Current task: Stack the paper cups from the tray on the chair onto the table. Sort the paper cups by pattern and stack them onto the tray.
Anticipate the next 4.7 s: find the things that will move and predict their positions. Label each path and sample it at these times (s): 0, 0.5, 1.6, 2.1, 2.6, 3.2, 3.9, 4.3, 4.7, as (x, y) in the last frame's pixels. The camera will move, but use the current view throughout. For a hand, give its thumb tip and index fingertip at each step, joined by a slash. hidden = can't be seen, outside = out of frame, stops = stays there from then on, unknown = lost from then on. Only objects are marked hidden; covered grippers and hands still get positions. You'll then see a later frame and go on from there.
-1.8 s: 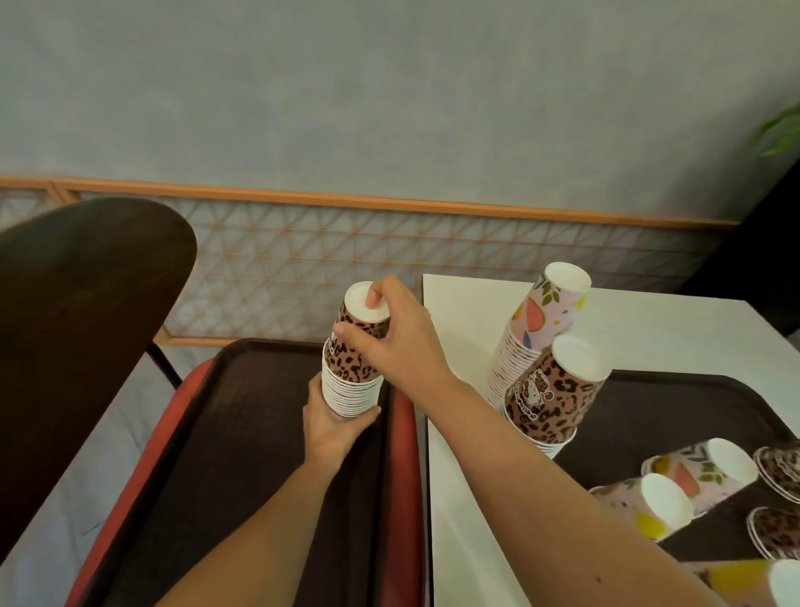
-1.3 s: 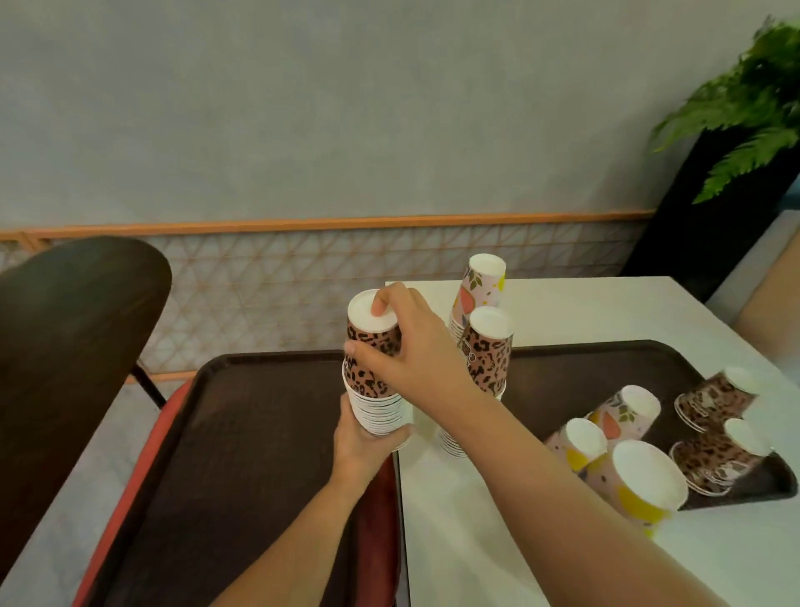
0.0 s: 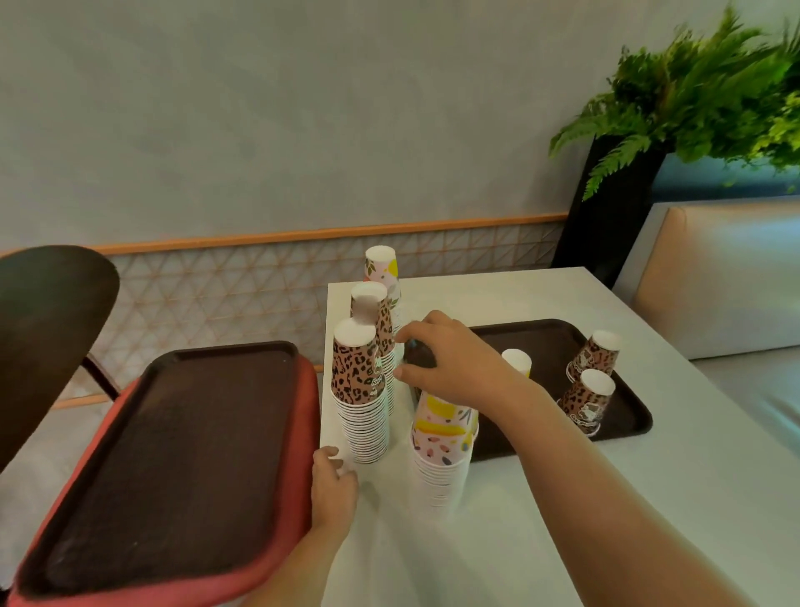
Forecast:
tall stack of pink fruit-print paper cups: (441, 451) (447, 453) (485, 436) (536, 431) (504, 389) (477, 378) (463, 385) (458, 385) (446, 382)
small bunch of pink fruit-print cups: hidden hidden hidden hidden hidden (514, 310) (567, 240) (571, 271) (533, 337)
left hand: (349, 480)/(341, 454) (435, 530)/(398, 480) (522, 521)/(463, 464) (603, 524)/(514, 454) (552, 465)/(484, 412) (513, 442)/(453, 394) (520, 432)/(456, 394) (522, 430)/(452, 396) (516, 428)/(445, 395)
right hand: (388, 366)/(389, 333) (423, 424)/(411, 355) (493, 402)/(510, 342) (550, 414)/(551, 355) (507, 366)/(512, 316) (477, 327)/(486, 286) (515, 253)/(523, 227) (534, 279)/(551, 256) (510, 352)/(527, 319)

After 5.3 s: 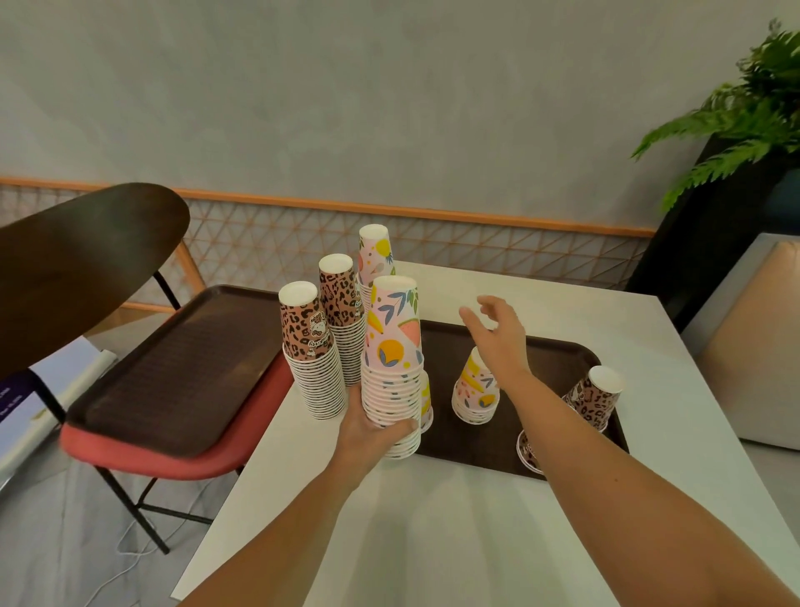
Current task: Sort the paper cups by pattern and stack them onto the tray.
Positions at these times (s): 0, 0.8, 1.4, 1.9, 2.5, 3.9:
tall stack of pink fruit-print paper cups: (392, 367) (403, 399) (409, 382) (407, 372) (415, 366) (411, 385)
small bunch of pink fruit-print cups: hidden (411, 305) (505, 285) (481, 379) stops
left hand: (421, 426)/(383, 375) (426, 444)/(391, 393) (433, 436)/(396, 387) (435, 428)/(396, 378) (443, 421)/(406, 370) (439, 427)/(402, 383)
right hand: (464, 308)/(476, 297) (402, 307)/(410, 287) (487, 284)/(510, 274) (470, 344)/(505, 311) (413, 319)/(418, 291) (489, 277)/(512, 265)

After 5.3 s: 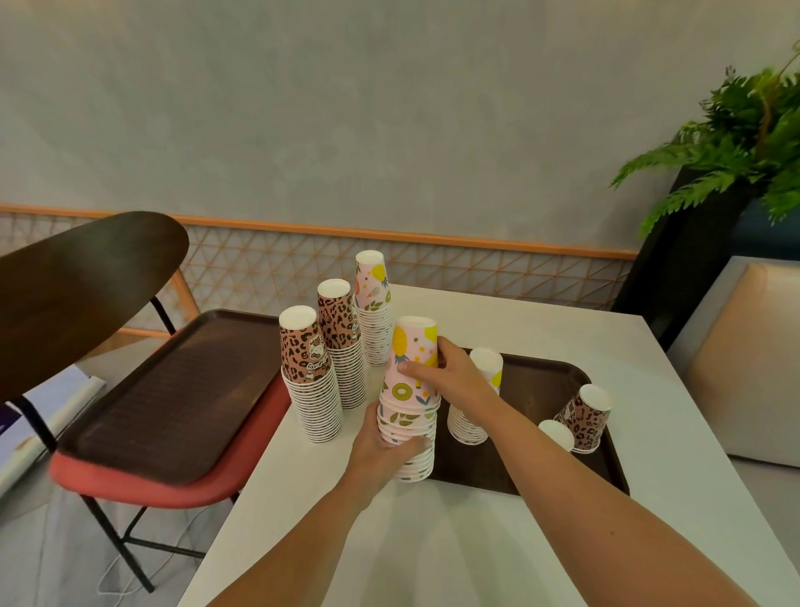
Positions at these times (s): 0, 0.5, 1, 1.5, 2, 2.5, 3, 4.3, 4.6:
tall stack of pink fruit-print paper cups: (409, 413) (406, 411) (409, 406) (411, 403) (412, 406) (414, 422) (414, 409) (428, 404) (430, 407)
small bunch of pink fruit-print cups: (412, 363) (456, 291) (499, 334) (485, 391) (485, 391) (485, 391) (485, 391) hidden hidden
small bunch of pink fruit-print cups: hidden hidden hidden hidden hidden (446, 322) (503, 313) (495, 375) (495, 375)
small bunch of pink fruit-print cups: hidden hidden hidden hidden hidden hidden hidden (432, 353) (448, 316)
left hand: (434, 444)/(401, 398) (431, 450)/(397, 404) (430, 442)/(398, 399) (435, 438)/(403, 396) (441, 445)/(405, 398) (435, 448)/(411, 418) (434, 432)/(410, 404) (450, 432)/(427, 387) (452, 435)/(426, 397)
right hand: (396, 365)/(409, 346) (445, 289)/(455, 280) (481, 336)/(507, 317) (424, 351)/(448, 309) (395, 389)/(408, 364) (431, 319)/(437, 309) (480, 316)/(503, 301) (420, 351)/(427, 340) (439, 310)/(443, 307)

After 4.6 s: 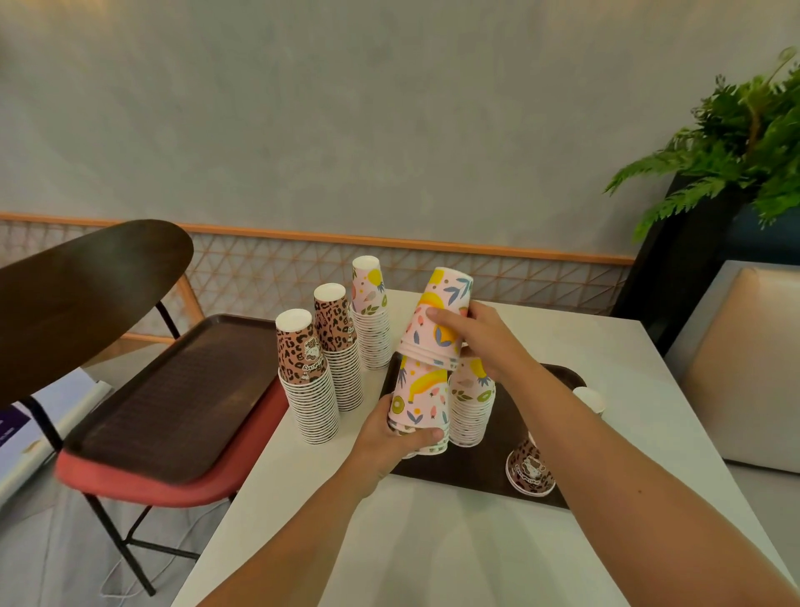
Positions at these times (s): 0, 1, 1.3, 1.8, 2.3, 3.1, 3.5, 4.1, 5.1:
tall stack of pink fruit-print paper cups: (420, 407) (417, 388) (424, 383) (437, 380) (437, 383) (426, 342) (442, 288) (484, 299) (478, 351)
small bunch of pink fruit-print cups: (436, 318) (477, 364) (477, 364) (477, 364) (477, 364) hidden hidden hidden hidden
small bunch of pink fruit-print cups: hidden hidden hidden hidden (497, 271) (484, 359) (484, 359) (484, 359) hidden
left hand: (440, 434)/(416, 397) (439, 424)/(416, 394) (446, 418)/(424, 387) (454, 411)/(434, 382) (448, 408)/(434, 388) (438, 362)/(430, 350) (452, 301)/(443, 292) (500, 315)/(487, 292) (386, 328)/(377, 321)
right hand: (428, 313)/(433, 309) (463, 326)/(495, 296) (426, 339)/(454, 295) (424, 347)/(442, 326) (486, 261)/(512, 252) (475, 304)/(485, 286) (467, 302)/(460, 290) (497, 325)/(497, 290) (407, 299)/(402, 299)

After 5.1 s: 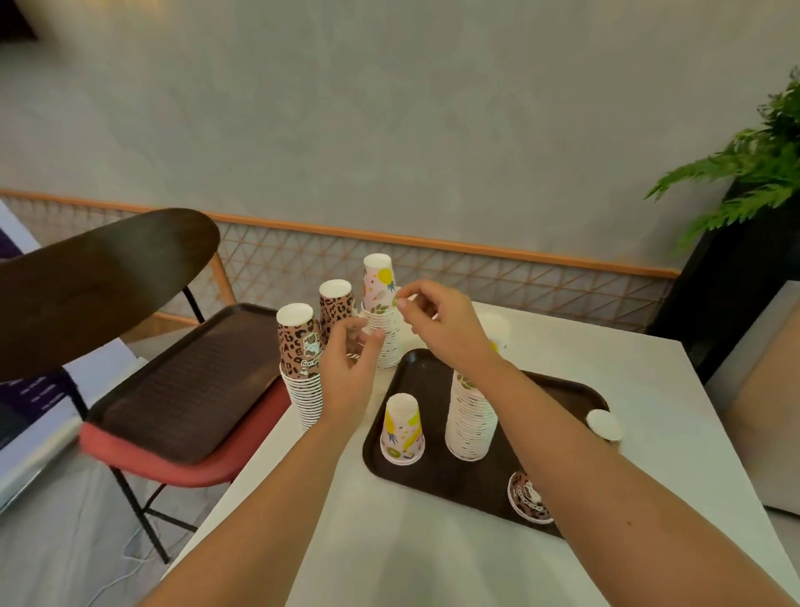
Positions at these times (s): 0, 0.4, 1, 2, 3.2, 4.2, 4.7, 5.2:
tall stack of leopard-print paper cups: (301, 365) (301, 365) (307, 371) (327, 400) (530, 450) (530, 410) (533, 390) (542, 397)
small bunch of leopard-print cups: hidden hidden hidden hidden (560, 381) (658, 363) (615, 408) (609, 448)
left hand: (379, 329)/(371, 322) (298, 367)/(266, 358) (321, 428)/(300, 378) (346, 463)/(328, 418) (540, 542)/(508, 466) (560, 486)/(519, 420) (566, 463)/(526, 405) (572, 468)/(532, 412)
right hand: (401, 300)/(397, 300) (306, 326)/(306, 287) (286, 350)/(316, 341) (309, 357)/(331, 321) (530, 379)/(542, 352) (625, 362)/(661, 350) (586, 416)/(622, 386) (602, 337)/(598, 327)

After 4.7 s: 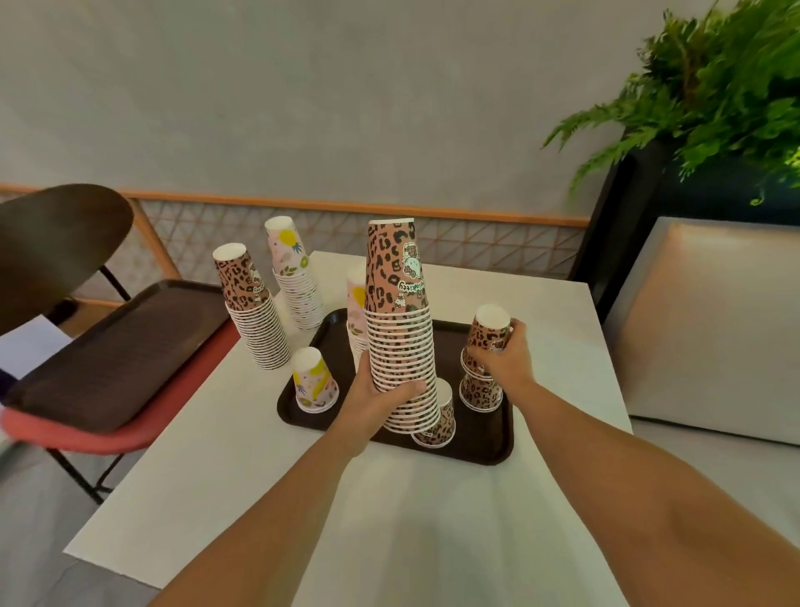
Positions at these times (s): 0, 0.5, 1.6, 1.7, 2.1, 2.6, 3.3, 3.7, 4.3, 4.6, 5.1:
tall stack of leopard-print paper cups: (400, 328) (409, 333) (400, 373) (400, 373) (405, 361) (404, 350) (415, 351) (412, 396) (407, 378) (409, 367) (410, 364)
small bunch of leopard-print cups: (486, 340) (481, 375) (481, 375) (481, 375) (481, 375) hidden hidden hidden hidden hidden hidden
small bunch of leopard-print cups: hidden hidden (437, 225) (459, 214) (512, 274) (495, 330) (481, 371) (481, 371) (481, 371) hidden hidden
small bunch of leopard-print cups: hidden hidden hidden hidden hidden hidden hidden (420, 292) (507, 237) (508, 305) (484, 360)
left hand: (424, 387)/(395, 342) (429, 391)/(402, 347) (416, 423)/(393, 373) (418, 423)/(392, 373) (424, 406)/(397, 362) (422, 393)/(394, 351) (431, 394)/(405, 350) (433, 411)/(406, 364) (430, 418)/(402, 369) (433, 405)/(400, 360) (428, 398)/(402, 357)
right hand: (467, 350)/(502, 322) (456, 274)/(461, 267) (426, 232)/(434, 225) (447, 216)/(456, 212) (494, 279)/(519, 273) (473, 343)/(512, 320) (430, 286)/(429, 280) (413, 294)/(419, 274) (493, 236)/(512, 225) (491, 307)/(523, 294) (477, 299)/(511, 275)

